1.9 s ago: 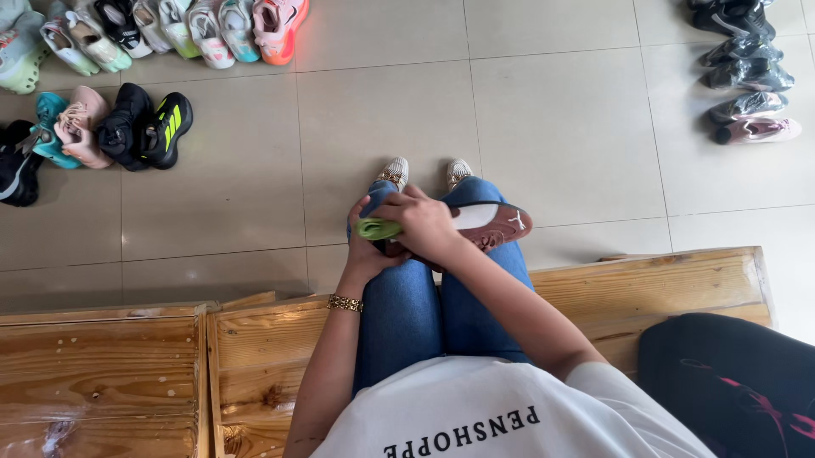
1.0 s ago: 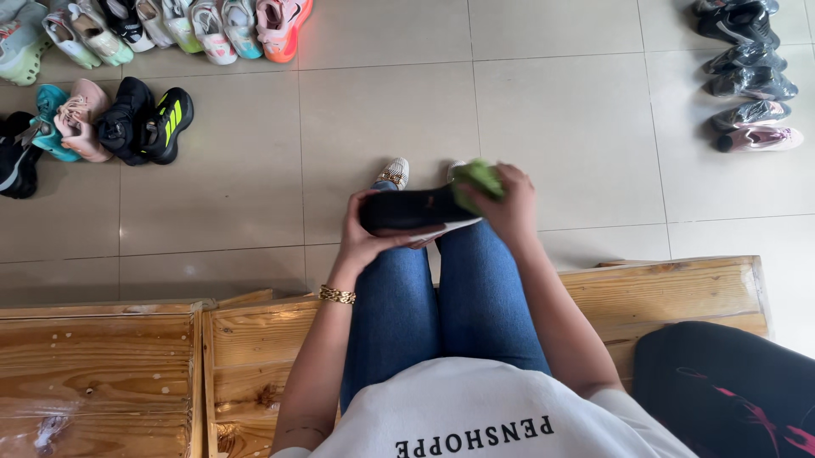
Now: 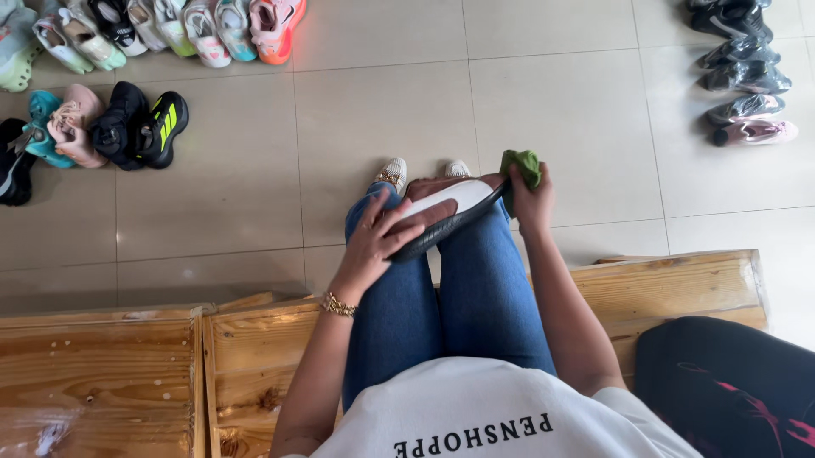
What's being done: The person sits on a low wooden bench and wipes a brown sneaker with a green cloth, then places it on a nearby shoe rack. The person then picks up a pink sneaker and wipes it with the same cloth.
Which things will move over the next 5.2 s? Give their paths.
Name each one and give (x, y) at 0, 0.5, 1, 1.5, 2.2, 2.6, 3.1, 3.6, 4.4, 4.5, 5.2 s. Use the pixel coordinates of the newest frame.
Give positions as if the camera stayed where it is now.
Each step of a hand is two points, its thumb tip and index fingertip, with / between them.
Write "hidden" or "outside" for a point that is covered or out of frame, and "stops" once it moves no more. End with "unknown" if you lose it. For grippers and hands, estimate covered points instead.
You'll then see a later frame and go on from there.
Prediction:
brown sneaker with white stripe: (443, 210) (430, 212) (442, 206) (444, 211) (433, 205) (437, 205) (435, 207) (436, 208) (441, 210) (433, 208) (419, 200)
green cloth: (520, 169) (490, 172) (395, 246) (513, 199) (495, 199) (431, 199) (412, 212) (493, 220) (440, 201) (472, 200) (526, 211)
left hand: (406, 244)/(429, 233) (418, 259)/(387, 207) (396, 229)/(385, 208) (408, 259)/(386, 181) (423, 239)/(387, 185) (427, 238)/(390, 184) (425, 242)/(379, 185) (420, 239)/(377, 183) (420, 239)/(380, 185) (420, 243)/(374, 187) (475, 245)/(471, 225)
right hand: (512, 166)/(528, 170) (490, 191)/(502, 172) (383, 269)/(369, 264) (513, 209)/(506, 186) (474, 209)/(465, 210) (440, 215)/(419, 209) (426, 228)/(405, 221) (481, 249)/(466, 239) (444, 219)/(416, 204) (478, 218)/(457, 203) (530, 215)/(536, 198)

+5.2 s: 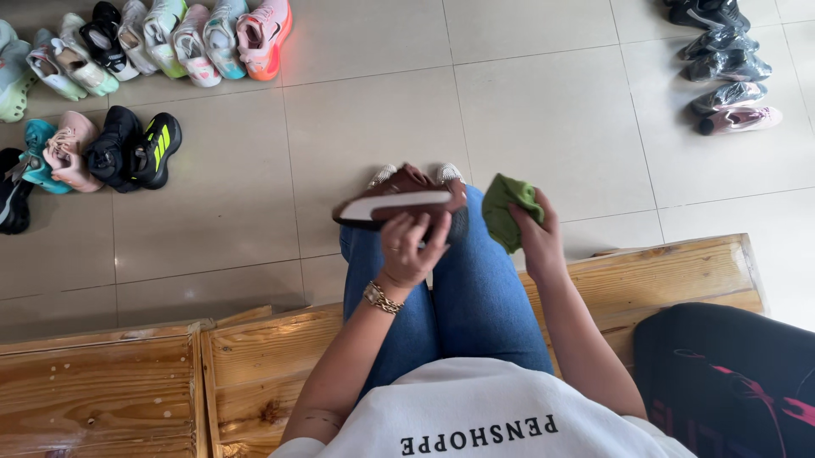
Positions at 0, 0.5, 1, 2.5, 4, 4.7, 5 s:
brown sneaker with white stripe: (401, 204) (419, 215) (422, 203) (412, 209) (405, 212) (407, 218) (415, 214)
green cloth: (509, 209) (478, 197) (363, 221) (500, 202) (442, 202) (358, 212) (336, 254)
left hand: (459, 244)/(453, 224) (442, 255)/(413, 204) (403, 245)/(370, 206) (396, 254)/(376, 211) (390, 257)/(368, 213) (396, 258)/(353, 217) (389, 253)/(358, 215)
right hand: (513, 212)/(518, 195) (474, 209)/(473, 187) (348, 257)/(350, 224) (503, 212)/(491, 205) (451, 223)/(432, 220) (393, 212)/(363, 204) (355, 252)/(331, 251)

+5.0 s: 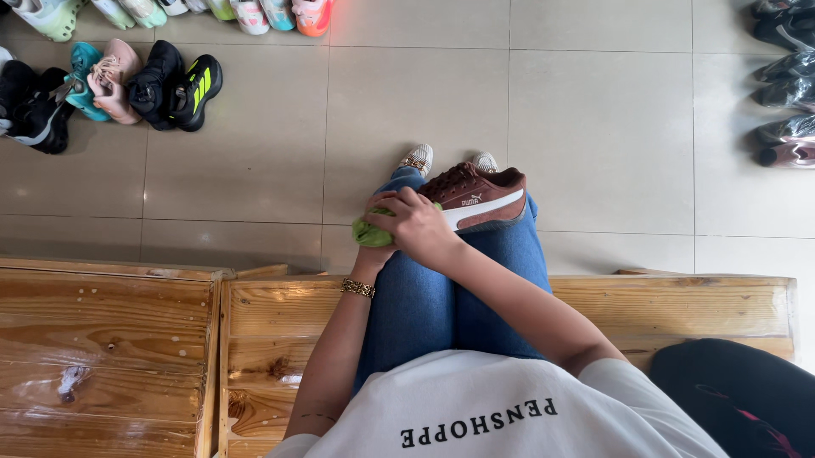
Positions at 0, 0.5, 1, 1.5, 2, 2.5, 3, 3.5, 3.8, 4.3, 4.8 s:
brown sneaker with white stripe: (458, 201) (445, 207) (463, 198) (451, 197) (461, 201) (451, 201) (458, 200) (457, 201) (455, 199) (449, 209) (455, 220)
green cloth: (374, 229) (473, 215) (412, 207) (525, 182) (382, 206) (522, 188) (432, 195) (550, 197) (483, 220) (521, 203) (541, 208)
left hand: (425, 237)/(400, 193) (430, 252)/(405, 197) (424, 249)/(398, 197) (431, 237)/(406, 192) (438, 224)/(414, 197) (432, 244)/(406, 198) (428, 246)/(403, 197) (429, 247)/(403, 198) (428, 247)/(404, 198) (427, 255)/(407, 200) (430, 266)/(415, 205)
right hand: (393, 230)/(369, 226) (491, 232)/(473, 213) (399, 244)/(401, 220) (523, 208)/(517, 193) (367, 247)/(374, 228) (515, 213)/(516, 201) (427, 222)/(422, 215) (548, 213)/(550, 193) (481, 248)/(470, 238) (524, 216)/(526, 196) (555, 205)/(558, 190)

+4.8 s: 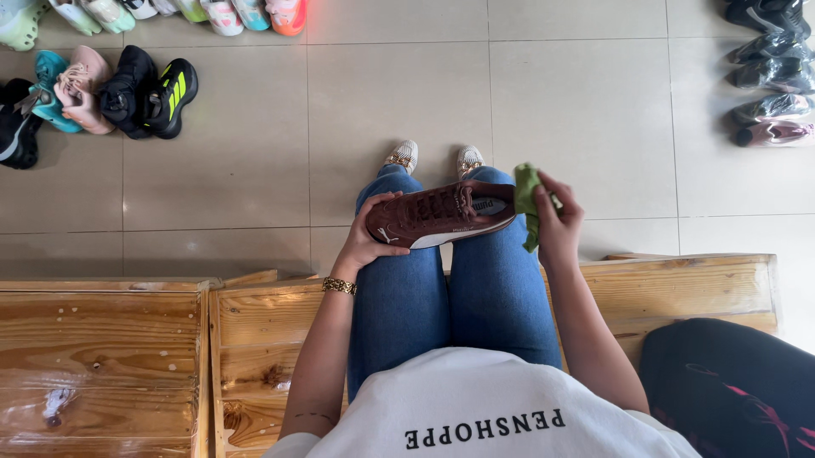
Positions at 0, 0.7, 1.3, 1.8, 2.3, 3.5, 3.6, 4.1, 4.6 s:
brown sneaker with white stripe: (441, 215) (444, 217) (439, 216) (441, 214) (436, 220) (457, 177) (459, 180) (456, 183) (456, 193)
green cloth: (526, 198) (527, 171) (454, 161) (415, 212) (426, 191) (450, 181) (409, 198) (563, 172) (542, 178)
left hand: (418, 262)/(400, 201) (420, 261)/(396, 190) (418, 259)/(393, 192) (420, 256)/(397, 194) (420, 256)/(396, 194) (422, 202)/(405, 172) (417, 204)/(401, 173) (426, 211)/(408, 180) (434, 228)/(406, 185)
right hand: (540, 194)/(541, 179) (511, 167)/(519, 153) (445, 166)/(440, 157) (429, 234)/(423, 226) (403, 194)/(404, 189) (449, 202)/(441, 198) (412, 217)/(401, 212) (552, 187)/(558, 167) (531, 198)/(534, 175)

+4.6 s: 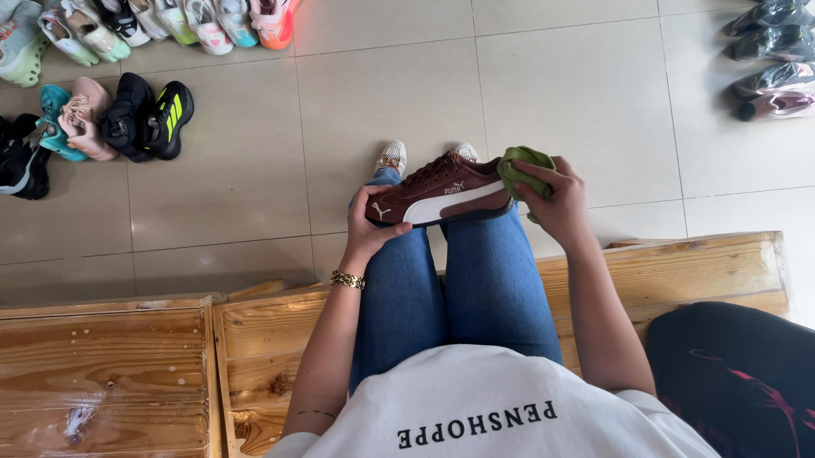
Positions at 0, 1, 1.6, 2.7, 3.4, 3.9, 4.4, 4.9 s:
brown sneaker with white stripe: (441, 193) (439, 223) (446, 245) (439, 241) (444, 215) (448, 197) (446, 184) (443, 180)
green cloth: (526, 172) (504, 170) (422, 193) (428, 214) (539, 199) (545, 191) (440, 197) (481, 181)
left hand: (421, 230)/(390, 189) (414, 264)/(389, 203) (413, 250)/(393, 224) (414, 258)/(383, 216) (414, 258)/(380, 202) (423, 252)/(405, 187) (427, 236)/(410, 179) (428, 228)/(411, 182)
right hand: (517, 192)/(518, 169) (499, 183)/(497, 159) (428, 216)/(415, 204) (438, 238)/(423, 226) (534, 206)/(540, 188) (539, 212)/(543, 193) (450, 222)/(431, 217) (484, 202)/(461, 202)

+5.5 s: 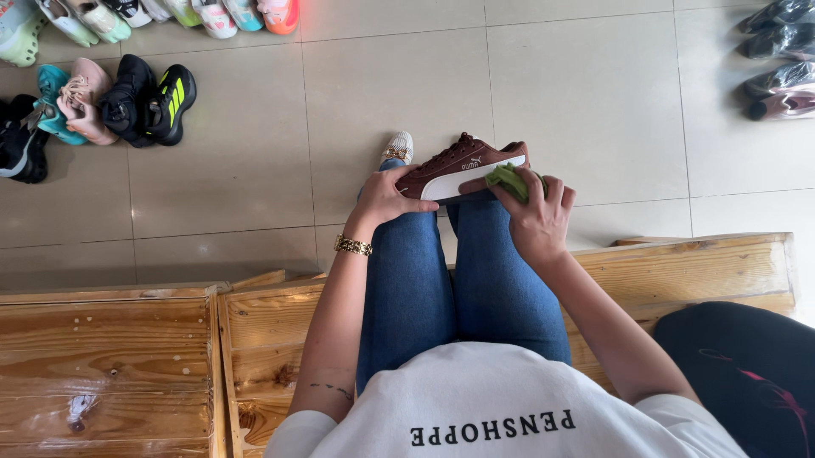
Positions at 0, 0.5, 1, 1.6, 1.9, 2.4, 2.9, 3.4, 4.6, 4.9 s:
brown sneaker with white stripe: (458, 170) (459, 168) (460, 171) (459, 176) (461, 181) (462, 209) (459, 231) (456, 246) (453, 212) (458, 212)
green cloth: (508, 181) (475, 187) (552, 162) (561, 177) (546, 173) (560, 187) (506, 196) (430, 224) (459, 206) (431, 202)
left hand: (441, 218)/(426, 176) (443, 220)/(426, 174) (440, 218)/(424, 176) (438, 227)/(423, 175) (439, 232)/(425, 174) (436, 255)/(428, 191) (438, 259)/(396, 204) (429, 250)/(397, 214) (432, 243)/(406, 185) (438, 251)/(402, 198)
right hand: (518, 198)/(497, 197) (478, 206)/(465, 203) (556, 189)/(534, 172) (567, 199)/(552, 173) (553, 194)/(537, 168) (570, 197)/(554, 172) (523, 212)/(487, 206) (449, 239)/(426, 242) (472, 224)/(469, 228) (439, 233)/(428, 228)

